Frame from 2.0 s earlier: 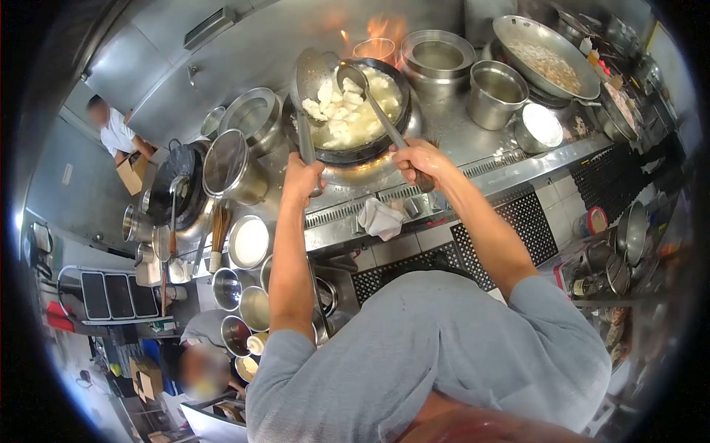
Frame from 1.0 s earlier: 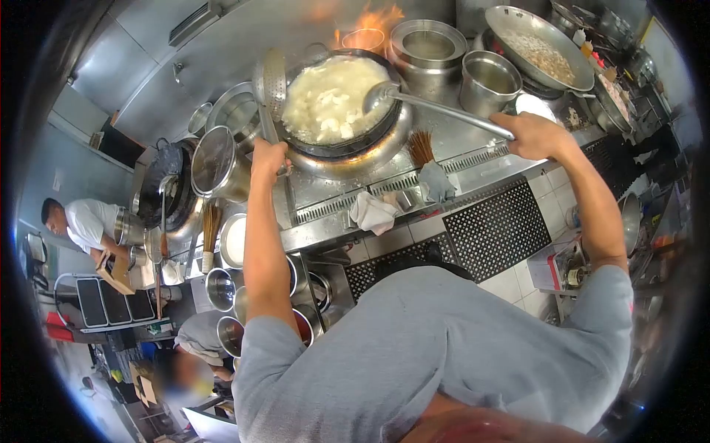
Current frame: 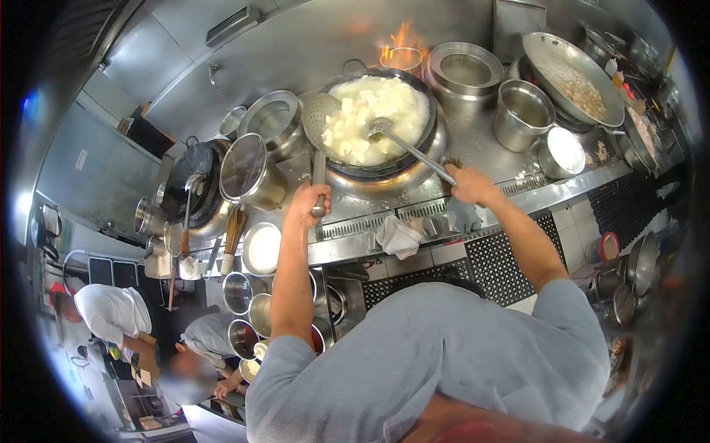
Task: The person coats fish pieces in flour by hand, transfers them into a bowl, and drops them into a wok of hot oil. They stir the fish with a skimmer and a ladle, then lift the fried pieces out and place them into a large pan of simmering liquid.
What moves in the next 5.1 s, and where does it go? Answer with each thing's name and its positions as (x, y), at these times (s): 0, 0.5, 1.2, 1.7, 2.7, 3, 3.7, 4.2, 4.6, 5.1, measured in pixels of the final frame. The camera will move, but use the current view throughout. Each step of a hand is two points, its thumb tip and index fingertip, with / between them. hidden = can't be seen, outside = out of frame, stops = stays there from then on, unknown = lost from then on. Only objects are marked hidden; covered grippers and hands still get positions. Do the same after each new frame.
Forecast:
perforated metal skimmer: (321, 135) (315, 119) (325, 96) (327, 129) (339, 120) (337, 117) (354, 111) (354, 108) (362, 120) (332, 99)
long metal ladle with wooden grip: (419, 156) (405, 142) (434, 102) (386, 139) (382, 146) (388, 138) (379, 149) (391, 140) (402, 143) (422, 119)
left hand: (328, 189)/(325, 187) (340, 176)/(330, 174) (353, 140)/(340, 138) (356, 172)/(349, 172) (362, 160)/(361, 162) (361, 163)/(359, 163) (369, 165)/(374, 160) (363, 168)/(371, 160) (366, 171)/(370, 167) (348, 158)/(336, 153)
right hand: (458, 188)/(450, 172) (441, 189)/(436, 173) (455, 143)/(451, 134) (405, 187)/(403, 178) (408, 206)/(403, 190) (415, 204)/(412, 181) (405, 206)/(402, 186) (410, 192)/(404, 176) (423, 183)/(410, 174) (439, 173)/(440, 158)

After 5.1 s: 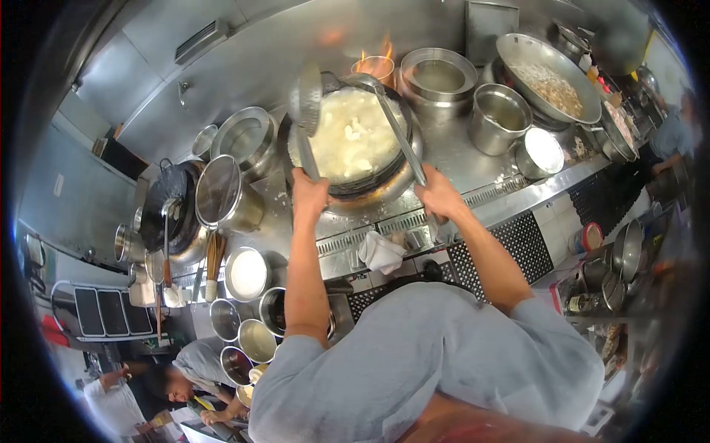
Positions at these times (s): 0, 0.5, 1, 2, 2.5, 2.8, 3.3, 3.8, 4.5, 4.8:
perforated metal skimmer: (305, 117) (296, 119) (296, 132) (287, 140) (282, 227) (308, 248) (311, 249) (306, 238) stops
long metal ladle with wooden grip: (399, 135) (390, 134) (377, 135) (397, 160) (430, 184) (413, 188) (391, 176) (390, 153) (459, 182) (462, 187)
left hand: (325, 180)/(312, 175) (309, 166)/(302, 166) (312, 178)/(307, 176) (316, 215)/(304, 208) (328, 288)/(331, 278) (338, 301)/(345, 290) (328, 303)/(330, 308) (366, 187)/(361, 186) (443, 257)/(436, 250) (445, 293)/(443, 292)
right hand: (420, 190)/(419, 173) (394, 164)/(396, 164) (384, 157)/(382, 156) (424, 211)/(418, 201) (498, 231)/(483, 215) (470, 225)/(460, 215) (433, 215)/(430, 205) (415, 204)/(412, 188) (480, 218)/(483, 200) (494, 224)/(498, 211)

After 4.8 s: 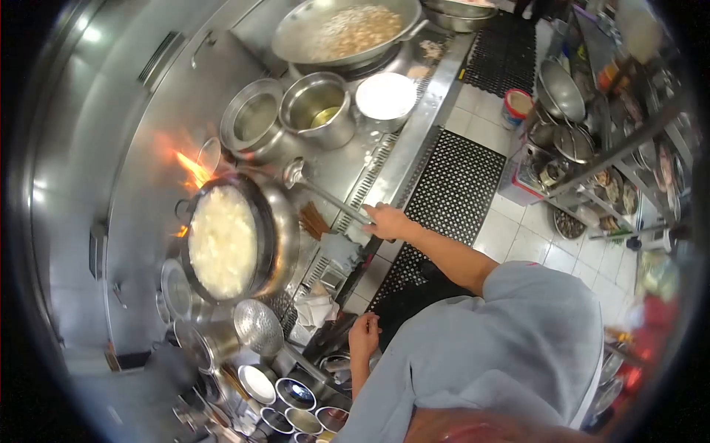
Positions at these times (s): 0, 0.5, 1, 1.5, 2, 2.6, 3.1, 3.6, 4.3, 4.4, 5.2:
long metal ladle with wooden grip: (335, 203) (338, 205) (338, 205) (336, 207) (324, 194) (388, 24) (433, 5) (385, 9) (368, 30) (381, 24) (423, 12)
left hand: (374, 319)/(374, 317) (399, 267)/(395, 267) (441, 262)/(434, 256) (393, 239)/(395, 247) (396, 187)/(394, 191) (445, 72)/(441, 72) (440, 52)/(436, 56) (437, 93)/(434, 99) (429, 21)/(423, 22) (428, 21)/(420, 23) (431, 17)/(417, 13)
right hand: (376, 223)/(372, 206) (505, 329)/(506, 328) (510, 308)/(507, 308) (518, 247)/(515, 243) (441, 152)/(433, 148) (458, 14)/(450, 9) outside outside (414, 1)/(406, 5) outside outside

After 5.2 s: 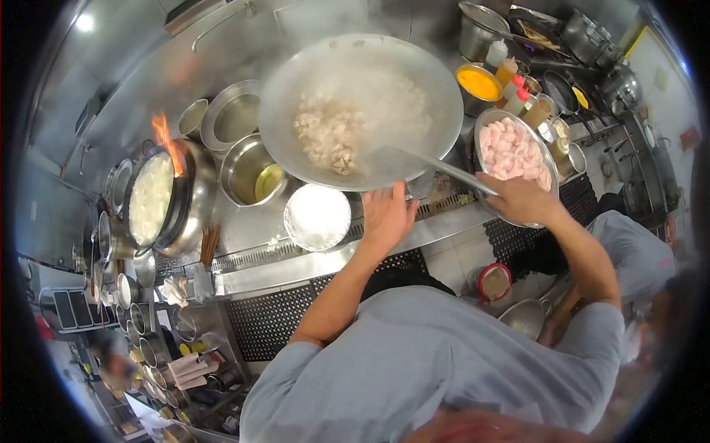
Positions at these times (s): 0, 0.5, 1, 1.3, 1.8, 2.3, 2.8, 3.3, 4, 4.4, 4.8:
long metal ladle with wooden grip: (444, 167) (430, 96) (412, 143) (399, 116) (363, 122) (447, 126) (426, 165) (439, 145) (324, 136) (220, 274) hidden
left hand: (414, 204)/(403, 185) (348, 262)/(340, 253) (344, 349)/(342, 350) (326, 318)/(328, 319) (326, 319)/(329, 323) (329, 308)/(331, 314) (322, 313)/(320, 315) (293, 288)/(299, 294) (215, 218)/(224, 220) (343, 370)/(344, 369) (342, 414)/(341, 412)
right hand: (494, 202)/(484, 176) (458, 140)/(462, 125) (435, 160)/(438, 161) (448, 165)/(434, 149) (411, 142)/(387, 119) (534, 167)/(499, 131) (464, 207)/(454, 172) (467, 187)/(461, 160) (375, 199)/(359, 158) (266, 300)/(252, 274) (231, 297)/(220, 289)

